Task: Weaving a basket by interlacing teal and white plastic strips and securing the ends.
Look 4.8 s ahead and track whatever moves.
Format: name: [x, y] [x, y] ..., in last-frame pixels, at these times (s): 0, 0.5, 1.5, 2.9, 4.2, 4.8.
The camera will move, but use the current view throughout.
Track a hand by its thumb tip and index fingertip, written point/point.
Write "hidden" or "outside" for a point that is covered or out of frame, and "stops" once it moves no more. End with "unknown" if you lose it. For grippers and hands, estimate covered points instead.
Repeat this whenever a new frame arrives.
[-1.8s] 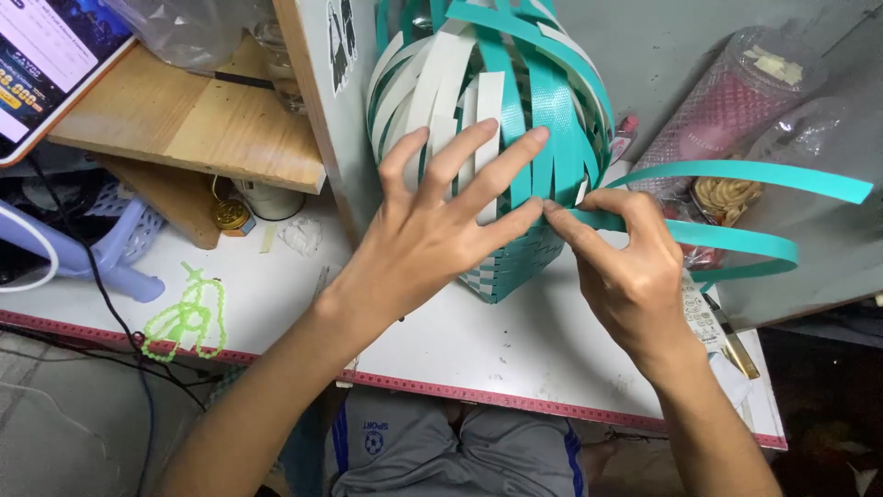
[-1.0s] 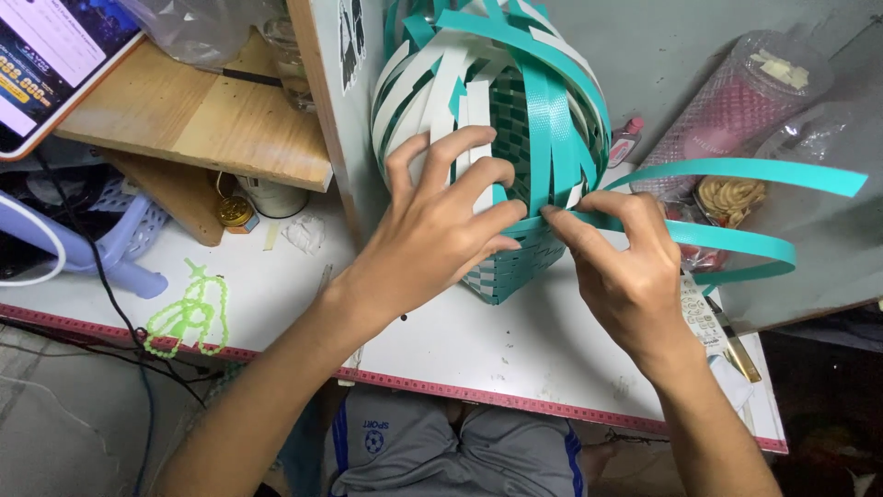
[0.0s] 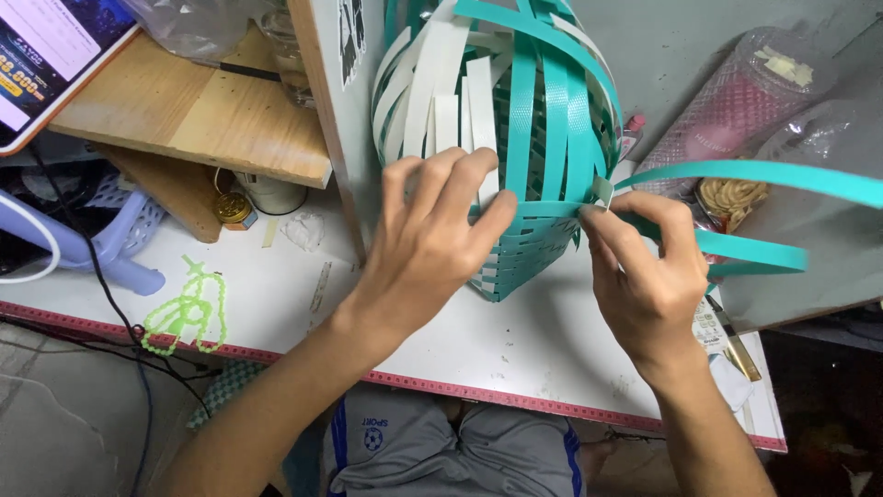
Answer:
long teal plastic strip: [745, 250] [708, 304] [663, 247] [663, 259] [687, 257] [656, 227]
left hand: [474, 182]/[499, 196] [453, 205]/[491, 209] [479, 189]/[485, 206] [501, 220]/[486, 214] [489, 222]/[492, 231] [489, 228]/[491, 232]
right hand: [595, 208]/[590, 209] [540, 276]/[530, 261] [487, 239]/[504, 246] [546, 243]/[546, 228] [513, 243]/[519, 245] [559, 238]/[554, 239]

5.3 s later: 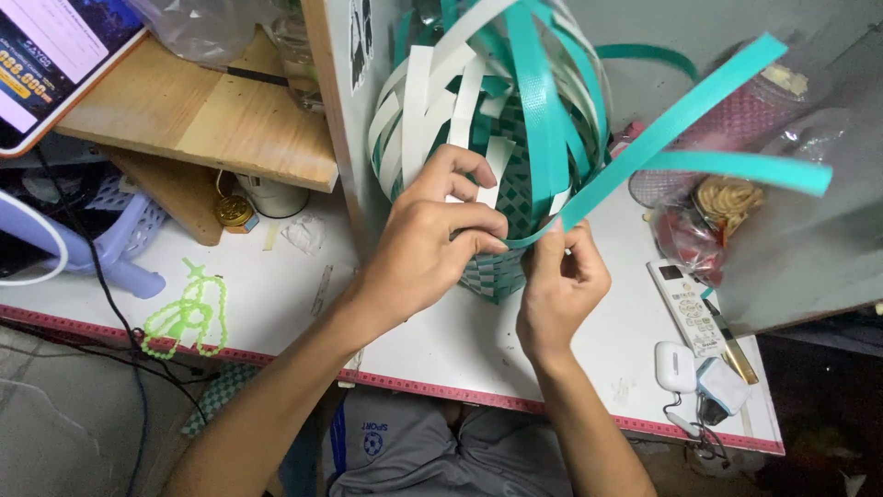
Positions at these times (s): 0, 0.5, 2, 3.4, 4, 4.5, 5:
long teal plastic strip: [669, 127] [619, 84] [678, 261] [669, 315] [746, 267] stops
left hand: [499, 236]/[502, 241] [492, 235]/[502, 245] [506, 232]/[496, 233] [493, 211]/[478, 224] [493, 212]/[479, 223] [508, 231]/[490, 235] [514, 232]/[490, 238]
right hand: [555, 223]/[547, 270] [530, 234]/[521, 239] [516, 251]/[509, 231] [529, 248]/[543, 256] [523, 252]/[557, 213] [527, 239]/[536, 196] [522, 247]/[551, 203]

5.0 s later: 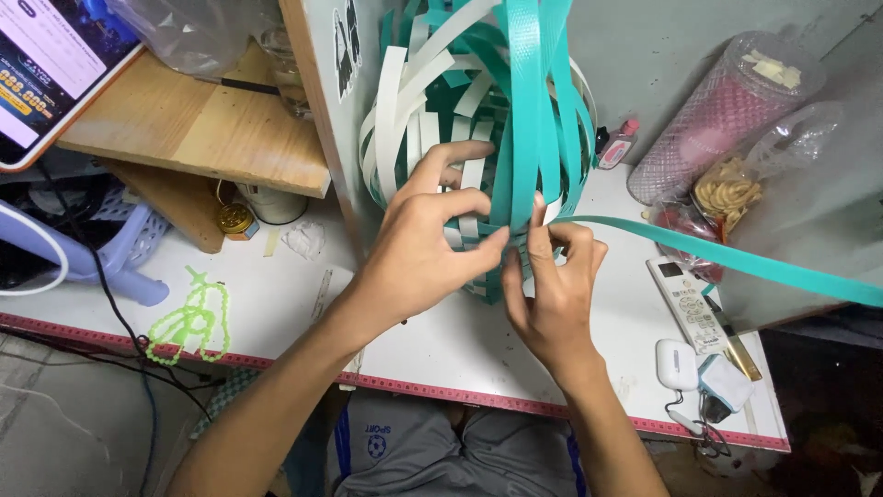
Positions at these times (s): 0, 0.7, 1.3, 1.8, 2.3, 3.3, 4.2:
teal and white woven basket: [480, 159] [478, 159] [475, 160] [473, 159] [473, 169] [485, 179] [469, 171]
long teal plastic strip: [731, 258] [714, 229] [695, 219] [670, 198] [668, 194] [658, 238] [678, 271]
left hand: [504, 233]/[480, 239] [510, 220]/[498, 225] [514, 232]/[512, 218] [512, 225]/[511, 223] [509, 220]/[507, 224] [476, 179]/[468, 150] [467, 196]/[458, 224]
right hand: [516, 247]/[541, 203] [538, 249]/[566, 241] [535, 231]/[584, 231] [535, 243]/[549, 242] [548, 238]/[555, 210] [547, 218]/[547, 228] [545, 216]/[550, 223]

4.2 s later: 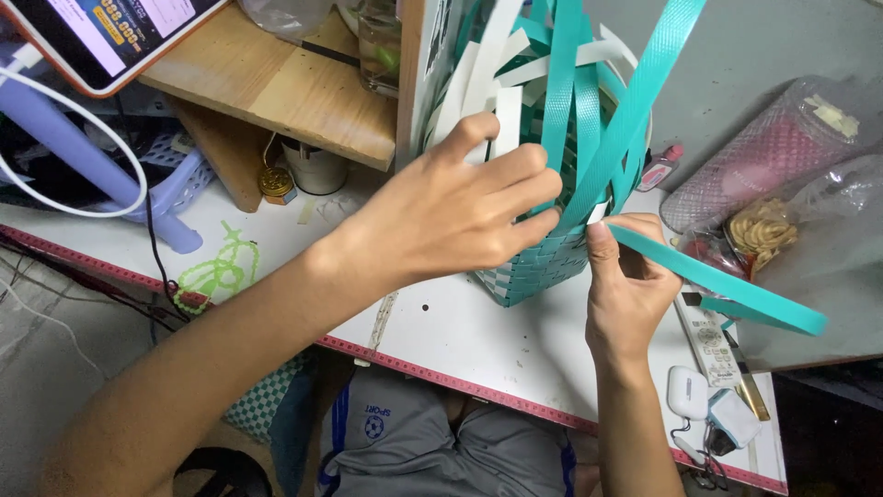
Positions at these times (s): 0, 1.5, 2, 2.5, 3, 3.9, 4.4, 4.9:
long teal plastic strip: [738, 290] [737, 290] [730, 284] [737, 271] [747, 340] [663, 369] [709, 340] [651, 363]
left hand: [539, 187]/[522, 214] [538, 174]/[531, 201] [554, 186]/[537, 195] [547, 178]/[527, 209] [547, 247]/[559, 198] [535, 204]/[544, 235] [518, 212]/[540, 239] [538, 209]/[536, 220]
right hand: [598, 222]/[600, 229] [586, 220]/[586, 225] [586, 224]/[576, 227] [586, 222]/[579, 205] [572, 235]/[589, 193] [563, 231]/[576, 214] [565, 245]/[563, 236] [585, 301]/[591, 324]

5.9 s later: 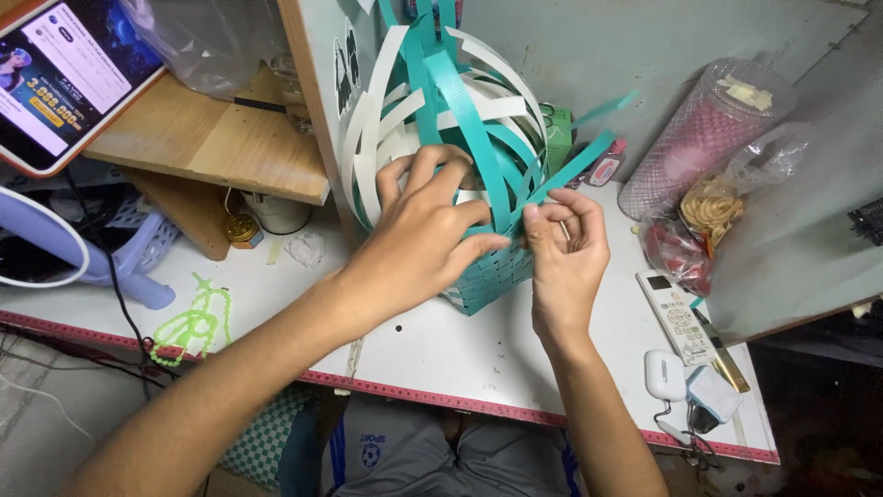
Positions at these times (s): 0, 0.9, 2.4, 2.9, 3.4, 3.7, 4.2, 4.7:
teal and white woven basket: [455, 182] [451, 180] [440, 190] [442, 189] [432, 190] [427, 189] [435, 183] [438, 186]
long teal plastic strip: [579, 163] [588, 136] [569, 156] [551, 144] [598, 134] [556, 132] [542, 141] [551, 150]
left hand: [504, 244]/[476, 226] [494, 220]/[479, 230] [516, 202]/[443, 215] [491, 193]/[452, 208] [463, 188]/[445, 189] [463, 183]/[441, 191] [475, 189]/[438, 215] [481, 208]/[437, 215]
right hand: [531, 208]/[551, 196] [515, 200]/[507, 188] [510, 197]/[515, 219] [509, 197]/[510, 212] [503, 237]/[525, 243] [520, 264]/[539, 282] [501, 233]/[488, 192] [518, 190]/[506, 195]

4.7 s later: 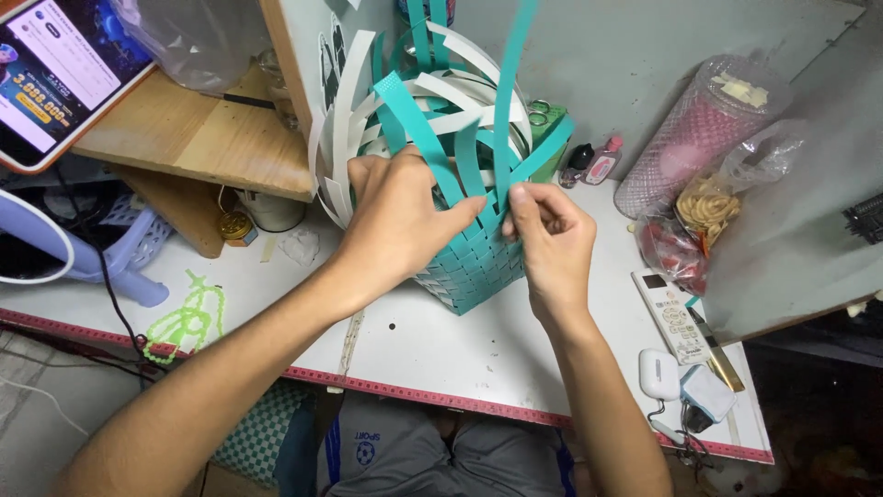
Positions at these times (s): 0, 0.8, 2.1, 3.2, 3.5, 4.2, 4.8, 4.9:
long teal plastic strip: [549, 146] [538, 136] [577, 144] [662, 107] [660, 61] [658, 71] [555, 44] [544, 39]
left hand: [479, 205]/[435, 212] [499, 178]/[444, 199] [493, 178]/[440, 194] [481, 174]/[438, 213] [487, 169]/[438, 211] [479, 246]/[456, 258] [469, 275]/[498, 274] [476, 268]/[493, 258]
right hand: [516, 186]/[504, 191] [522, 179]/[526, 163] [501, 188]/[520, 180] [524, 165]/[536, 140] [540, 155]/[522, 156] [537, 133]/[524, 133] [589, 147]/[562, 166] [580, 147]/[571, 177]

